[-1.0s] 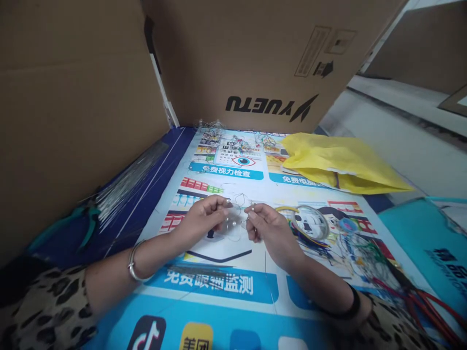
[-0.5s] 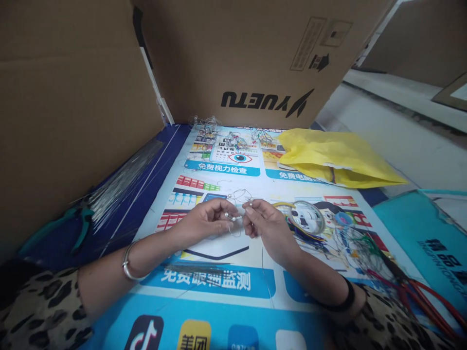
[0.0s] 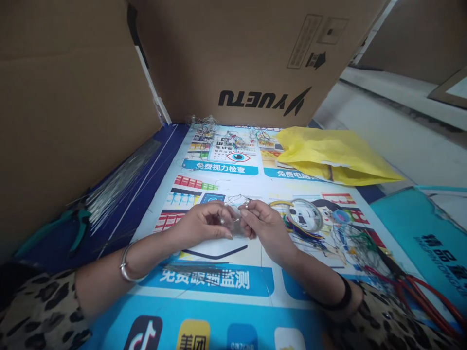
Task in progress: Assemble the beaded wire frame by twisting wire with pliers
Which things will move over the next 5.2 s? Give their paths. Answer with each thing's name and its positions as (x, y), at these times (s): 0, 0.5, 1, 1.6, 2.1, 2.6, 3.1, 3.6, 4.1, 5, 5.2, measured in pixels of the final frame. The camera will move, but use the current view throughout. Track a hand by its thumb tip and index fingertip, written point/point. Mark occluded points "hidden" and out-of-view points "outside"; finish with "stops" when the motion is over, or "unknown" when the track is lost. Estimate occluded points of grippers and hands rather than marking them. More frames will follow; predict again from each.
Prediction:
beaded silver wire frame: (236, 211) (233, 209) (231, 206) (232, 216) (236, 217) (231, 213) (228, 221) (229, 221) (227, 221) (233, 233) (233, 234)
left hand: (232, 237)/(229, 228) (228, 210)/(217, 212) (223, 207)/(216, 201) (233, 225)/(228, 209) (235, 230)/(229, 215) (225, 207)/(219, 202) (227, 209)/(218, 202) (227, 213)/(222, 208) (223, 212)/(219, 208) (229, 226)/(231, 220) (230, 220)/(229, 225)
right hand: (242, 211)/(242, 212) (246, 209)/(236, 214) (248, 205)/(238, 212) (244, 208)/(240, 212) (248, 205)/(244, 209) (241, 210)/(242, 221) (232, 211)/(230, 208) (236, 209)/(237, 206) (234, 217)/(233, 205) (233, 217)/(232, 214) (232, 218)/(232, 216)

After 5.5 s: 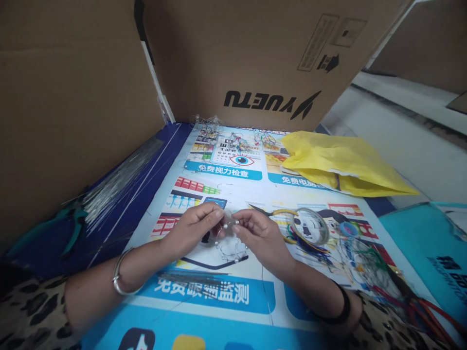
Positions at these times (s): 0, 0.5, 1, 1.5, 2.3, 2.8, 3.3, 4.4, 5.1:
beaded silver wire frame: (231, 241) (230, 239) (230, 235) (231, 233) (229, 234) (231, 231) (232, 235) (231, 241) (231, 239)
left hand: (223, 212)/(226, 224) (224, 211)/(225, 224) (226, 211)/(223, 222) (225, 210)/(224, 219) (224, 210)/(223, 220) (222, 208)/(221, 217) (225, 212)/(223, 222) (232, 226)/(226, 222) (234, 226)/(226, 219)
right hand: (234, 228)/(233, 220) (237, 225)/(238, 222) (234, 226)/(234, 218) (240, 222)/(232, 213) (231, 248)/(227, 209) (235, 232)/(235, 212) (242, 220)/(236, 219) (239, 217)/(234, 231) (239, 215)/(235, 224)

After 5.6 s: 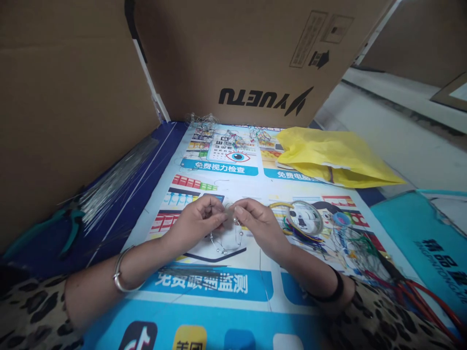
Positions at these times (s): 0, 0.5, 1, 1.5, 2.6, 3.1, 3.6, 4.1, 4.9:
right hand: (237, 209)/(232, 213) (237, 207)/(235, 217) (229, 224)/(229, 217) (230, 224)/(227, 217) (231, 223)/(229, 216) (233, 241)/(224, 211) (232, 224)/(233, 213) (234, 210)/(233, 222) (242, 207)/(235, 214)

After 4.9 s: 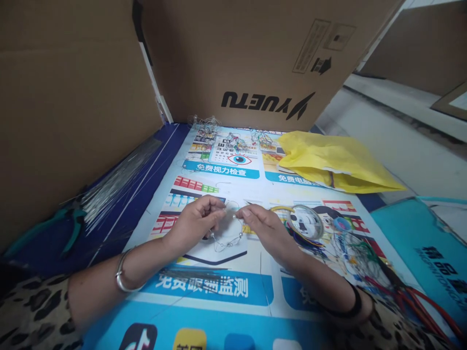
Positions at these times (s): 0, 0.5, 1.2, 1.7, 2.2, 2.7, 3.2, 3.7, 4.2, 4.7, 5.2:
left hand: (226, 213)/(223, 209) (224, 211)/(222, 206) (223, 212)/(222, 209) (223, 210)/(221, 207) (227, 214)/(224, 209) (226, 212)/(222, 208) (229, 213)/(224, 208) (232, 218)/(225, 219) (228, 215)/(221, 221) (234, 217)/(225, 224) (232, 217)/(225, 224)
right hand: (244, 211)/(237, 217) (235, 229)/(236, 214) (235, 225)/(230, 217) (234, 243)/(229, 209) (229, 237)/(230, 203) (229, 230)/(237, 210) (247, 212)/(237, 221) (239, 212)/(233, 229) (239, 208)/(238, 225) (234, 209)/(237, 225) (236, 211)/(233, 228)

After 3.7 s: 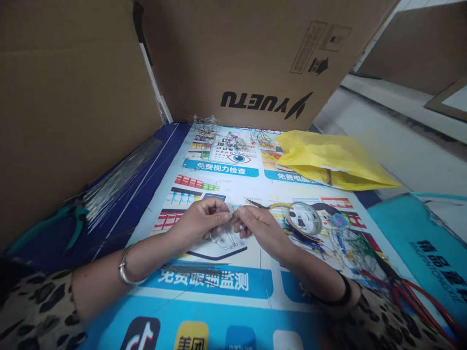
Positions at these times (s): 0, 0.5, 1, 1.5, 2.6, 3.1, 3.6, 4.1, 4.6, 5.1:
right hand: (239, 208)/(234, 225) (239, 204)/(238, 220) (234, 205)/(237, 221) (236, 207)/(233, 224) (236, 211)/(234, 212) (238, 227)/(236, 207) (243, 208)/(238, 211) (235, 216)/(234, 213) (236, 214)/(234, 211) (228, 226)/(228, 212)

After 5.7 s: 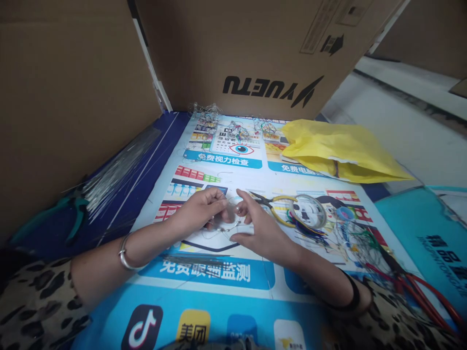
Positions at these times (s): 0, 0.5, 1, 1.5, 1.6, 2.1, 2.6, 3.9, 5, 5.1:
beaded silver wire frame: (227, 215) (227, 216) (226, 217) (226, 216) (227, 217) (227, 210) (225, 208) (227, 212) (227, 203) (227, 203)
yellow-handled pliers: (276, 206) (276, 206) (276, 206) (276, 206) (276, 206) (276, 206) (276, 206) (276, 206) (279, 192) (280, 193)
left hand: (232, 200)/(224, 208) (228, 200)/(223, 206) (223, 204)/(226, 195) (223, 200)/(229, 191) (228, 221)/(233, 203) (228, 228)/(233, 197) (221, 215)/(228, 183) (217, 212)/(224, 200) (217, 176)/(214, 174) (221, 176)/(218, 174)
right hand: (233, 237)/(236, 189) (231, 236)/(236, 188) (232, 235)/(233, 197) (230, 234)/(236, 196) (229, 233)/(237, 195) (229, 232)/(233, 196) (230, 225)/(234, 192) (232, 234)/(233, 232) (280, 206)/(268, 189) (280, 204)/(268, 187)

